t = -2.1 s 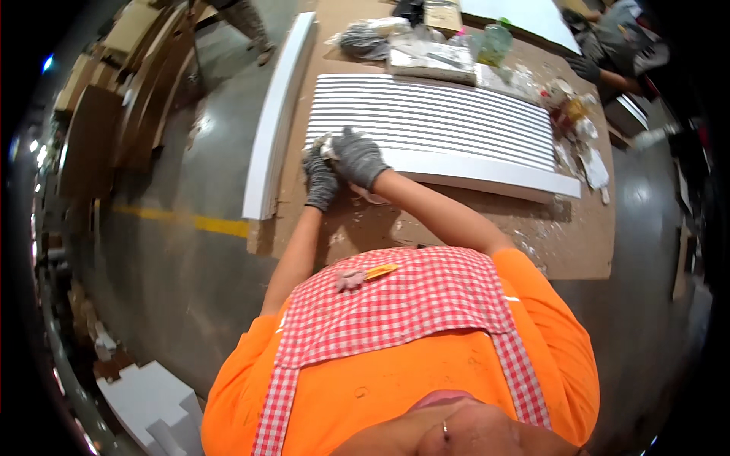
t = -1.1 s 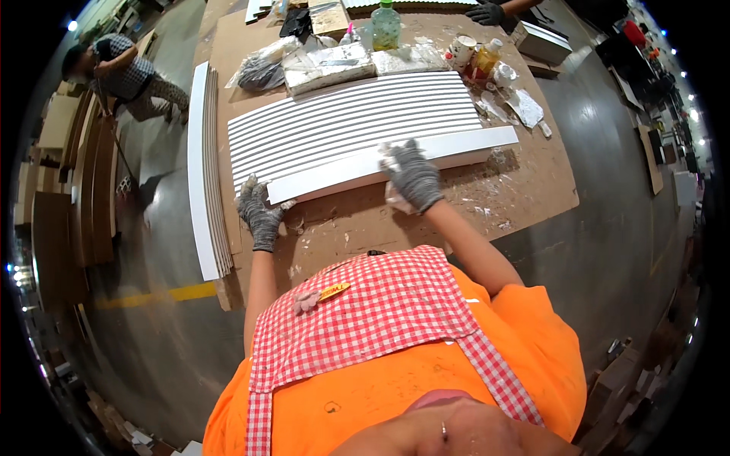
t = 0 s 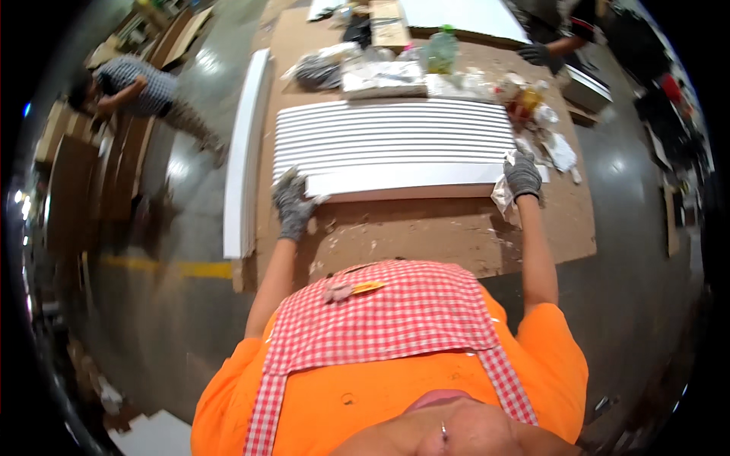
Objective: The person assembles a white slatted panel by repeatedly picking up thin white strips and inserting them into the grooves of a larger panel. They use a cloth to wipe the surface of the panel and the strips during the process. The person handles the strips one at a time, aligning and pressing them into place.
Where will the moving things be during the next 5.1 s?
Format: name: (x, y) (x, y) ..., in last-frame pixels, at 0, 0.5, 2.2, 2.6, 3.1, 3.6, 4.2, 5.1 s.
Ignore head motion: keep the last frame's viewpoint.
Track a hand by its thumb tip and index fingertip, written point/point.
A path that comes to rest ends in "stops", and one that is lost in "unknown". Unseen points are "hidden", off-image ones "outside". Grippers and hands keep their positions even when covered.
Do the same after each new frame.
white wiping cloth: (505, 189) (341, 198) (517, 213) (539, 221) (524, 211) (386, 215) (405, 232) (524, 240)
long white strip: (424, 174) (431, 176) (425, 176) (436, 173) (426, 172) (436, 173) (472, 231) (426, 236)
left hand: (327, 199)/(305, 181) (327, 194)/(309, 175) (329, 196)/(310, 173) (296, 195)/(293, 168) (332, 206)/(322, 171) (353, 197)/(363, 169) (354, 250)/(359, 239) (379, 254)/(386, 226)
right hand: (507, 161)/(515, 155) (327, 178)/(328, 158) (538, 186)/(544, 185) (556, 189)/(558, 187) (536, 177)/(542, 173) (386, 219)/(382, 206) (405, 250)/(405, 232) (537, 219)/(545, 209)

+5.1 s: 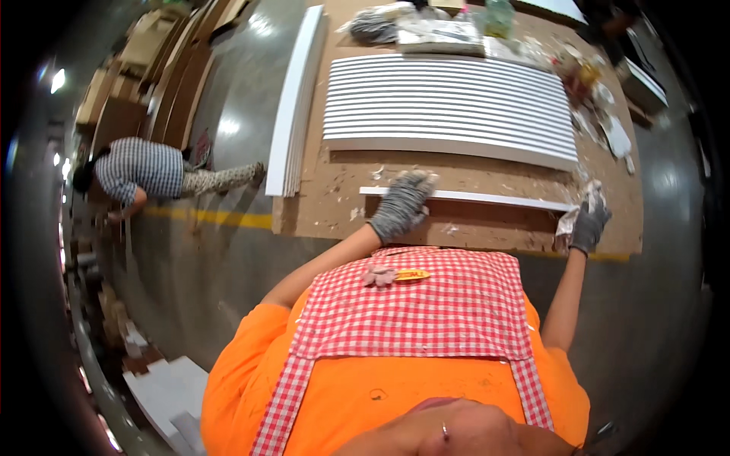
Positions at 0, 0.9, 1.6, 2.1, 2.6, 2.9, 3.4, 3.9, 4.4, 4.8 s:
white wiping cloth: (573, 219) (582, 229) (508, 212) (505, 214) (514, 214) (517, 215) (518, 214) (515, 216) (510, 216) (509, 217)
long white strip: (473, 197) (489, 205) (344, 61) (293, 66) (292, 75) (292, 78) (289, 74) (289, 73) (287, 100) (284, 102)
left hand: (423, 208)/(433, 179) (420, 207)/(403, 198) (325, 181)/(299, 163) (287, 154)/(269, 147) (291, 155)/(272, 148) (294, 160)/(273, 153) (294, 155)/(273, 149) (294, 154)/(273, 149) (279, 176)/(255, 173) (292, 183)/(276, 175)
right hand: (588, 199)/(596, 189) (609, 224)/(617, 224) (506, 215)/(520, 205) (503, 212)/(515, 203) (510, 213)/(521, 206) (513, 212)/(522, 208) (514, 214)/(519, 204) (511, 214)/(521, 208) (507, 216)/(515, 205) (504, 216)/(513, 204)

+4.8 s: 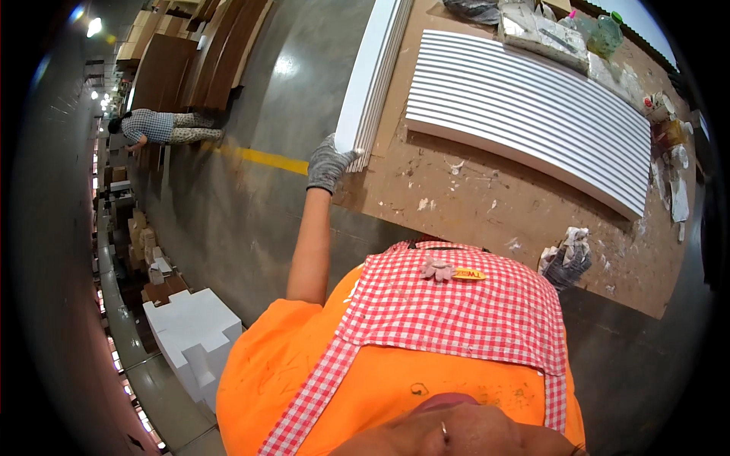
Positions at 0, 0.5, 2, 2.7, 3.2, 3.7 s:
white wiping cloth: (567, 246) (565, 248) (600, 246) (618, 238) (642, 218) (588, 189)
long white strip: (365, 63) (369, 47) stops
long white strip: (530, 157) (530, 157) (540, 162) (529, 155) (539, 140) (549, 139)
left hand: (362, 153)/(343, 139) (377, 119)/(372, 105) (417, 133)/(399, 120) (410, 128)/(405, 116) (437, 114)/(432, 102) (447, 123)/(431, 92)
right hand: (563, 243)/(574, 236) (564, 243)/(574, 236) (633, 237)/(632, 228) (647, 225)/(643, 213) (665, 202)/(660, 200) (598, 154)/(612, 146)

